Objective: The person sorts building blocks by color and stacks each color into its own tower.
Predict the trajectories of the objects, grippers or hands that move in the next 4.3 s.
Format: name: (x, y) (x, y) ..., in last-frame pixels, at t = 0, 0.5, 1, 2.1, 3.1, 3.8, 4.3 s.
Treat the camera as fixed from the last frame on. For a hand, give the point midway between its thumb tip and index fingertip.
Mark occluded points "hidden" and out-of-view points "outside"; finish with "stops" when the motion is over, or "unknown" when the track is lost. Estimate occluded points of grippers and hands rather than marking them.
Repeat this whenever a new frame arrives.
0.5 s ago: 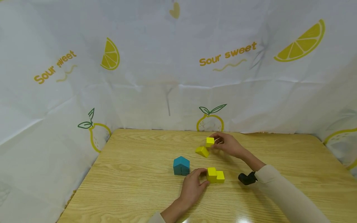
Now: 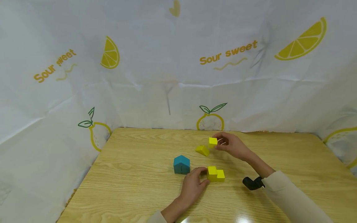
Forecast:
yellow cube block: (213, 142) (217, 147) (220, 154) (223, 169) (222, 172) stops
right hand: (218, 143) (222, 148) (225, 156) (229, 170) (227, 173) stops

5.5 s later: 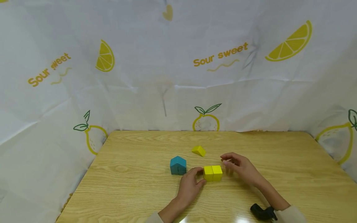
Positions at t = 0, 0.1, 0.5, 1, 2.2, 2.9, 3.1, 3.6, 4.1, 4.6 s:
yellow triangular block: (199, 151) (199, 151) (199, 151) (199, 151) (198, 150) (205, 153) (205, 152) (204, 153) (205, 154) (207, 151)
right hand: (227, 160) (227, 160) (222, 157) (215, 151) (204, 152) (207, 154) (208, 153) (210, 154) (210, 154) (214, 151)

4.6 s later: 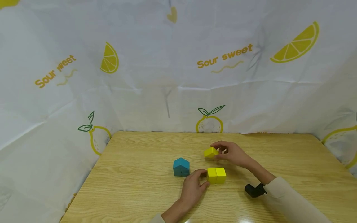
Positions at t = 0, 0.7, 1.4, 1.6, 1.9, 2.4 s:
yellow triangular block: (211, 152) (216, 164) (217, 169) stops
right hand: (217, 153) (224, 164) (224, 169) stops

